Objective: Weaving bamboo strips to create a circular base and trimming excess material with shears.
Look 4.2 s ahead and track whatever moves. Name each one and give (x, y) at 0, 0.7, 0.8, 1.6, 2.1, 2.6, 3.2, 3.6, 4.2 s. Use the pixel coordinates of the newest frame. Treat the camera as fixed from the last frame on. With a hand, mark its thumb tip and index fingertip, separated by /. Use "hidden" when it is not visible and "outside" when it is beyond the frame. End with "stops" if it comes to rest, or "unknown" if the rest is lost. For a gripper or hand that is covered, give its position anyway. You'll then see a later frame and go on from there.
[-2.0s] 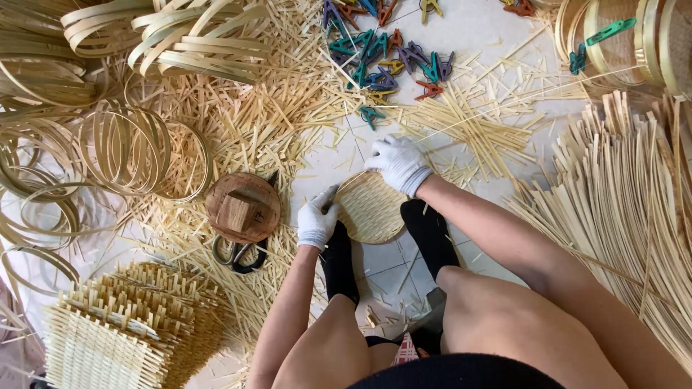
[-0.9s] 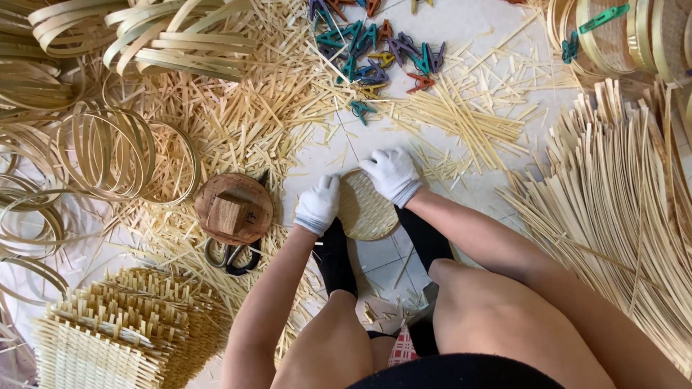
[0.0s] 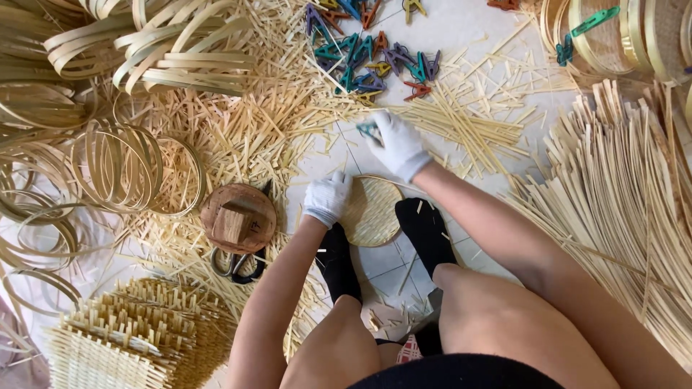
round woven bamboo tray: (370, 211) (369, 198) (370, 197) (379, 195) (372, 207) (372, 207) (365, 202) stops
teal plastic clip: (369, 131) (347, 169) (339, 173) (348, 217) (353, 239) (353, 240) (388, 235) (388, 236) (393, 226)
thin bamboo strip: hidden hidden hidden (376, 165) (358, 179) hidden hidden hidden hidden
left hand: (342, 188)/(343, 181) (343, 186)/(339, 184) (341, 186)/(335, 184) (346, 195)/(341, 181) (339, 213)/(334, 202) (341, 187)/(340, 184) (335, 201)/(328, 205) (343, 181)/(339, 171) (350, 172)/(360, 160)
right hand: (368, 138)/(373, 122) (377, 183)/(376, 157) (385, 162)/(377, 157) (398, 163)/(401, 160) (373, 179)/(372, 172) (372, 175)/(371, 170) (378, 171)/(381, 163) (377, 177)/(375, 167) (370, 168)/(374, 161)

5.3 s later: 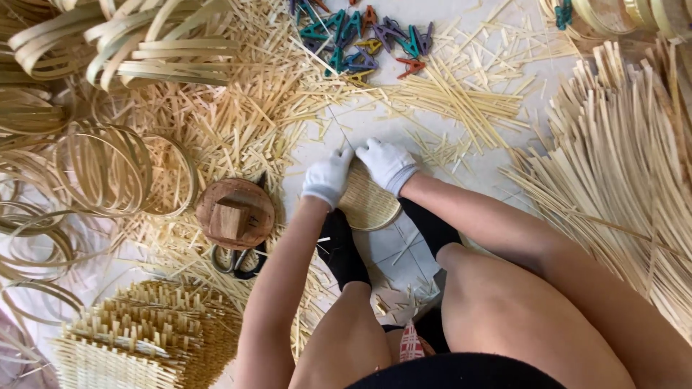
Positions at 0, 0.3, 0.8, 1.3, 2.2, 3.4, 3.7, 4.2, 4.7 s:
round woven bamboo tray: (367, 194) (365, 194) (369, 202) (371, 202) (374, 200) (355, 155) (358, 175) (371, 87) hidden
teal plastic clip: hidden hidden hidden hidden (359, 167) (399, 132) (395, 149) hidden hidden
left hand: (346, 167)/(348, 153) (337, 178)/(342, 165) (336, 188)/(333, 184) (335, 186)/(334, 182) (342, 181)/(338, 181) (322, 183)/(322, 174) (321, 193)/(329, 198) (313, 205)/(313, 197) (320, 215)/(325, 207)
right hand: (367, 162)/(364, 155) (369, 160)/(374, 158) (365, 170)/(363, 167) (364, 170)/(361, 168) (365, 173)/(358, 156) (394, 140)/(390, 131) (390, 156)/(387, 151) (390, 44)/(381, 23) (360, 103)/(358, 115)

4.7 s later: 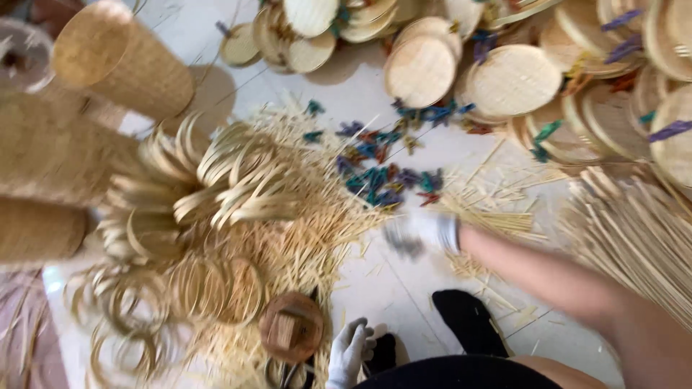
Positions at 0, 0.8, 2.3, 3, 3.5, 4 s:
square woven bamboo mat: hidden outside (385, 285) (384, 291) stops
round wooden mold with block handle: (292, 327) (292, 327) (293, 302) (385, 290) stops
left hand: (361, 328)/(365, 321) outside (307, 305)/(280, 280) (394, 305)/(366, 274) (395, 302)/(371, 269) (395, 302)/(371, 269)
right hand: (387, 231)/(386, 239) (413, 346)/(410, 351) (418, 273)/(415, 267) (416, 277)/(418, 274) stops

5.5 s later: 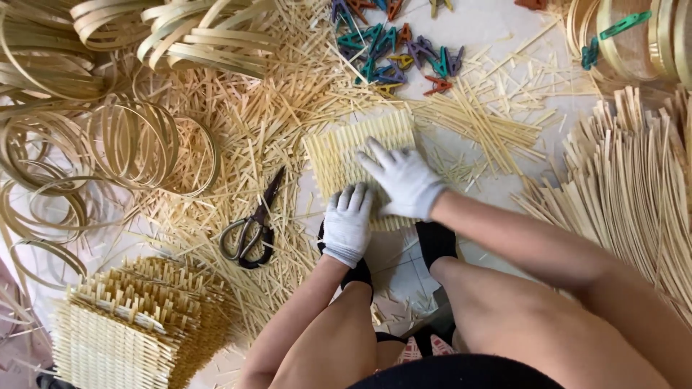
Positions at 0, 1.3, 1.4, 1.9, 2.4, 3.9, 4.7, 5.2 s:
left hand: (366, 215)/(368, 187) (340, 240)/(341, 238) (340, 234)/(344, 243) (325, 236)/(328, 234) (313, 223)/(308, 206) (353, 170)/(336, 141) (357, 219)/(364, 174) (379, 214)/(373, 172)
right hand: (381, 206)/(354, 157) (378, 214)/(360, 140) (379, 213)/(359, 140) (379, 215)/(361, 139) (380, 216)/(363, 139) (386, 183)/(381, 127) (394, 210)/(382, 158) (391, 220)/(382, 162)

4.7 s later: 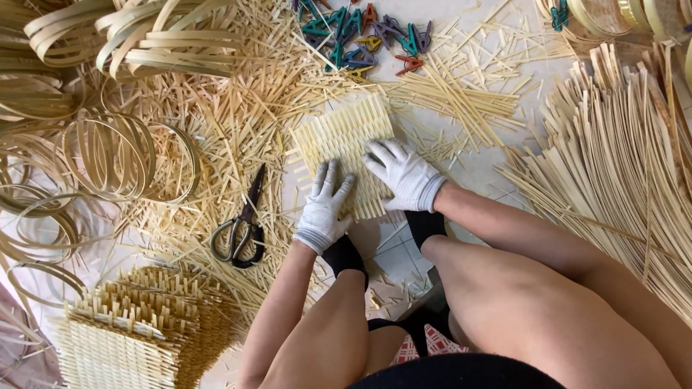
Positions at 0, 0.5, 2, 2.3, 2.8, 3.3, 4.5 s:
square woven bamboo mat: (348, 160) (349, 160) (359, 171) (359, 169) (359, 181) (367, 177) (365, 176)
left hand: (348, 218)/(351, 173) (369, 211)/(360, 169) (361, 204)/(364, 174) (341, 188)/(317, 177) (338, 194)/(320, 190) (223, 185)/(217, 181) (319, 180)/(315, 158)
right hand: (384, 206)/(367, 154) (382, 216)/(368, 158) (385, 174)/(398, 153) (386, 171)/(405, 150) (387, 175)/(401, 157) (394, 186)/(374, 184) (378, 166)/(374, 151)

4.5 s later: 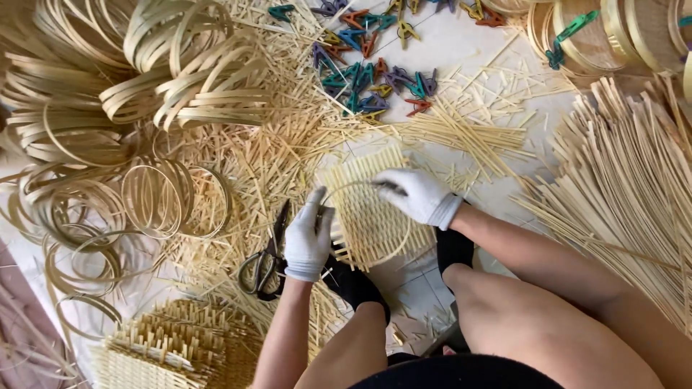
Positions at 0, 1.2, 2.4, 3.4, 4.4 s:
square woven bamboo mat: (373, 207) (373, 207) (370, 214) (371, 223) (370, 225)
bamboo hoop: (365, 223) (374, 206) (375, 218) stops
left hand: (327, 209)/(323, 189) (341, 218)/(331, 206) (343, 226)/(336, 213) (348, 193)/(349, 186) (345, 192)/(346, 195)
right hand: (381, 194)/(378, 181) (400, 187)/(398, 173) (405, 201)/(402, 188) (363, 182)/(368, 178) (357, 179)/(366, 184)

